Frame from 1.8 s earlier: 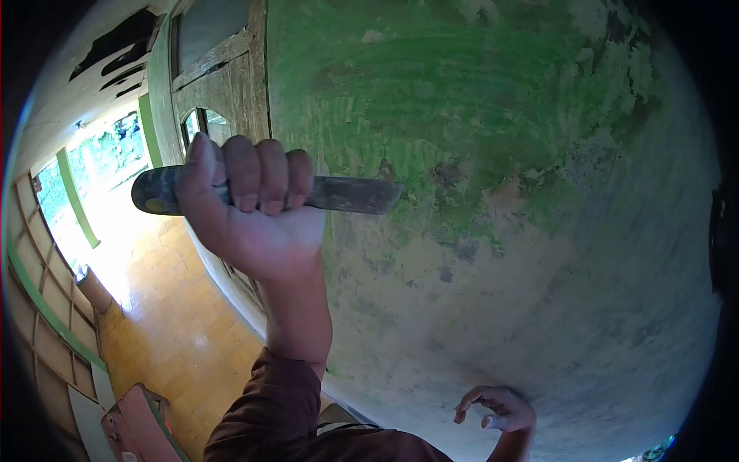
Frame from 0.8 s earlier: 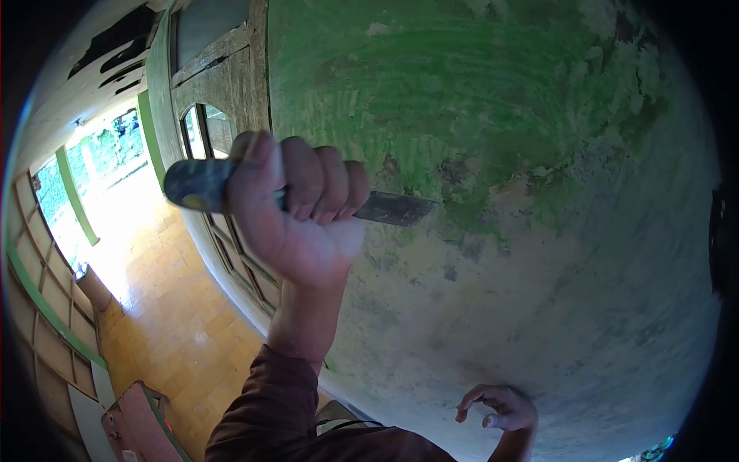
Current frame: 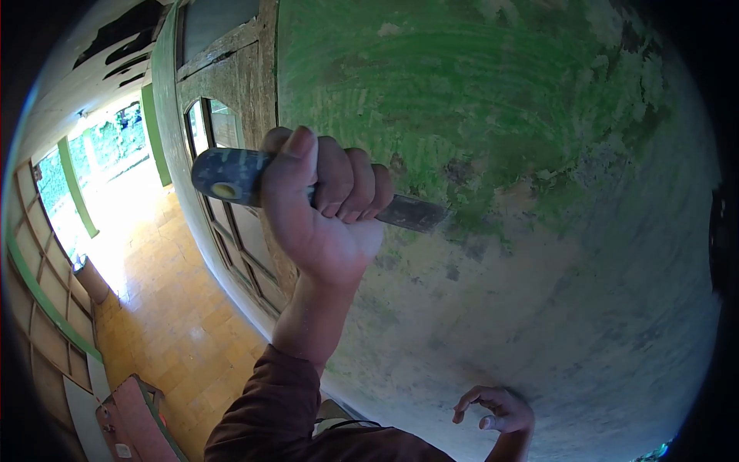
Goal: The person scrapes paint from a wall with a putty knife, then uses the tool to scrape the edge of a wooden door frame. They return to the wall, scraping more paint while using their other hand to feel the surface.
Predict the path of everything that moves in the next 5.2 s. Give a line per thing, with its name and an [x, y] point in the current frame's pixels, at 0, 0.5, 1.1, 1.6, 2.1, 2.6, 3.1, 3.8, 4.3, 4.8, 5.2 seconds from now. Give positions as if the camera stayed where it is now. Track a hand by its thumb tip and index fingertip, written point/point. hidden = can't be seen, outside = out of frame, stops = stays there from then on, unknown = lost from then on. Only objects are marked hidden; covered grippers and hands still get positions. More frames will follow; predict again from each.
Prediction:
putty knife with black and yellow handle: [328, 196] [303, 196] [322, 206] [280, 208] [287, 210] [322, 207] [441, 340] [456, 401] hidden hidden hidden
left hand: [258, 139]/[283, 188] [240, 145]/[263, 194] [260, 151]/[288, 199] [233, 168]/[262, 210] [241, 169]/[271, 213] [272, 153]/[294, 200] [467, 375]/[454, 357] [425, 407]/[441, 358] [423, 314]/[423, 302] stops

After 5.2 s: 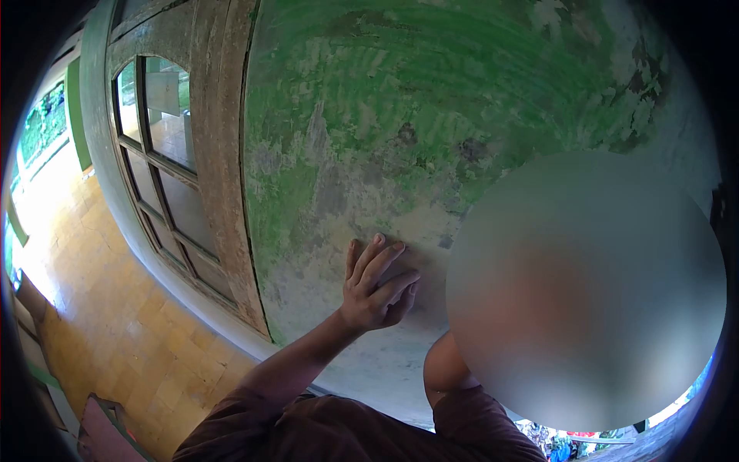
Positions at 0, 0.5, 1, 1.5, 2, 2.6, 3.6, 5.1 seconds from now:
putty knife with black and yellow handle: hidden hidden [564, 316] [548, 291] [543, 279] [543, 297] [535, 264] [551, 316]
right hand: [601, 292]/[562, 296] [596, 291]/[553, 298] [612, 301]/[564, 302] [581, 284]/[542, 284] [569, 277]/[530, 289] [574, 292]/[537, 292] [556, 259]/[524, 259] [584, 286]/[540, 290]

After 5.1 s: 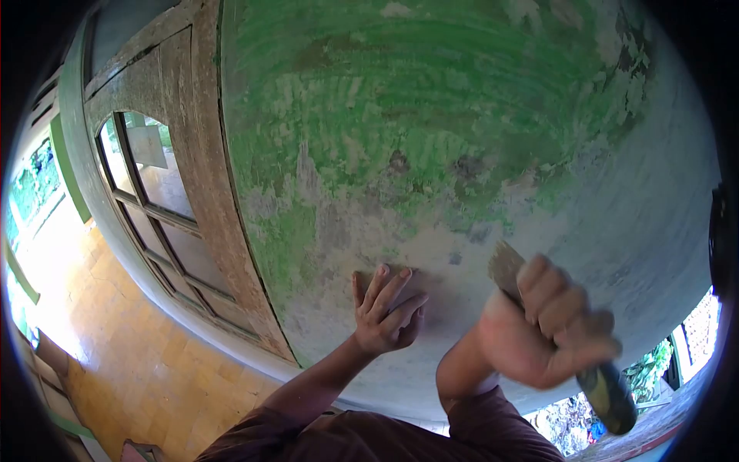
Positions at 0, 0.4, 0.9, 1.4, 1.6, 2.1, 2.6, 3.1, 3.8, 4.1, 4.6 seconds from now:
putty knife with black and yellow handle: [563, 333] [552, 294] [547, 281] [550, 297] [563, 332] [397, 376] [224, 300] [191, 207] [180, 220] [188, 268] [210, 270]
left hand: [414, 306]/[422, 296] [413, 307]/[421, 298] [412, 308]/[421, 297] [413, 310]/[421, 299] [415, 309]/[419, 296] [405, 396]/[415, 355] [145, 306]/[171, 295] [102, 231]/[140, 249] [86, 247]/[121, 268] [113, 292]/[139, 304] [151, 295]/[189, 288]
right hand: [594, 299]/[552, 307] [570, 286]/[541, 294] [579, 282]/[540, 293] [575, 317]/[543, 313] [570, 309]/[536, 301] [388, 394]/[385, 388] [474, 334]/[503, 316] [463, 331]/[489, 314] [463, 331]/[488, 315] stops

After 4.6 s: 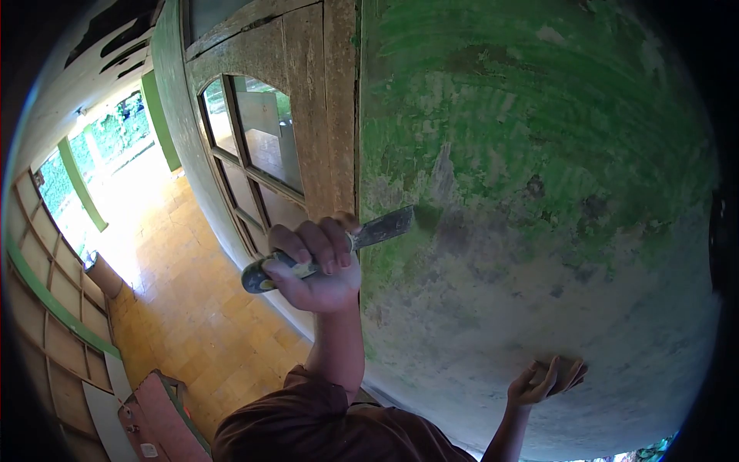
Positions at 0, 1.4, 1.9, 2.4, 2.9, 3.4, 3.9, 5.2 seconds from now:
putty knife with black and yellow handle: [330, 249] [304, 224] [309, 225] [313, 222] [344, 337] [454, 400] [655, 402] hidden
left hand: [257, 260]/[303, 263] [242, 226]/[262, 237] [239, 228]/[260, 237] [242, 227]/[260, 234] [351, 360]/[345, 353] [471, 424]/[485, 406] [431, 328]/[423, 291] unknown
right hand: [536, 363]/[560, 356] [532, 366]/[553, 357] [533, 366]/[553, 358] [531, 368]/[552, 358] [517, 384]/[524, 377] [438, 412]/[444, 395] [666, 416]/[647, 409] unknown

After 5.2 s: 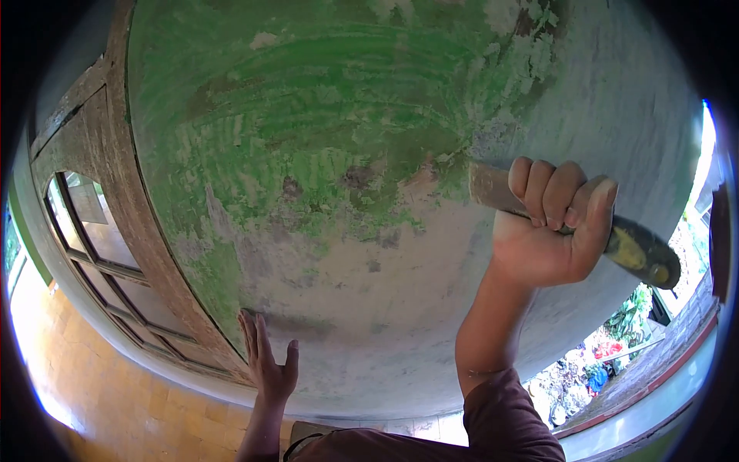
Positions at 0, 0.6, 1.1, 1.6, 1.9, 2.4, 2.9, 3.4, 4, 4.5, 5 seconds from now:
putty knife with black and yellow handle: [572, 219] [567, 236] [568, 245] [574, 298] [537, 302] [530, 324] [516, 322] [462, 311] [439, 381] [465, 375] [411, 383]
right hand: [627, 212]/[592, 242] [612, 244]/[581, 261] [607, 255]/[576, 257] [602, 289]/[568, 296] [572, 302]/[533, 307] [568, 327]/[529, 327] [552, 322]/[512, 329] [466, 315]/[442, 321] [439, 393]/[431, 377] [464, 379]/[464, 373] [408, 393]/[402, 385]

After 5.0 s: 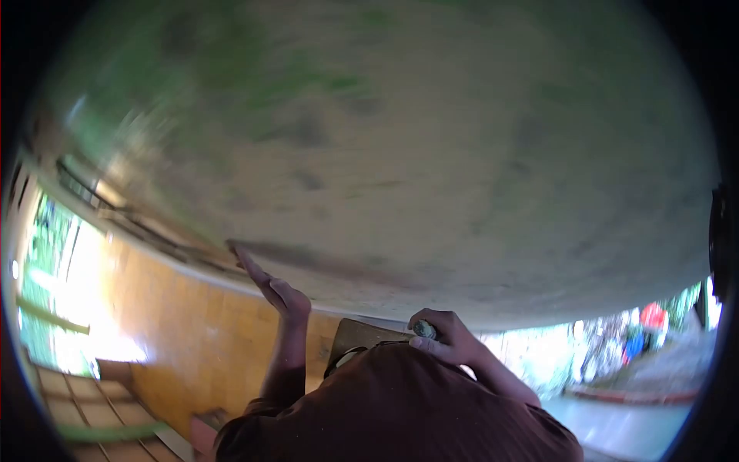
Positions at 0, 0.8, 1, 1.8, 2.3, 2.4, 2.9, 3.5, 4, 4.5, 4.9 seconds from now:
putty knife with black and yellow handle: [423, 330] [243, 312] [237, 319] [284, 326] [277, 308] [279, 311] [276, 305] [271, 302] [265, 302] [275, 314] [275, 308]
left hand: [271, 281]/[243, 249] [232, 310]/[250, 305] [233, 311]/[244, 312] [278, 310]/[288, 327] [273, 291]/[283, 310] [275, 295]/[285, 314] [276, 292]/[283, 313] [271, 291]/[281, 311] [267, 290]/[276, 312] [273, 296]/[282, 318] [275, 292]/[284, 314]
right hand: [413, 345]/[414, 329] [308, 334]/[300, 321] [344, 309]/[349, 297] [433, 307]/[432, 289] [419, 287]/[445, 258] [419, 287]/[445, 258] [407, 281]/[435, 256] [402, 278]/[430, 258] stops

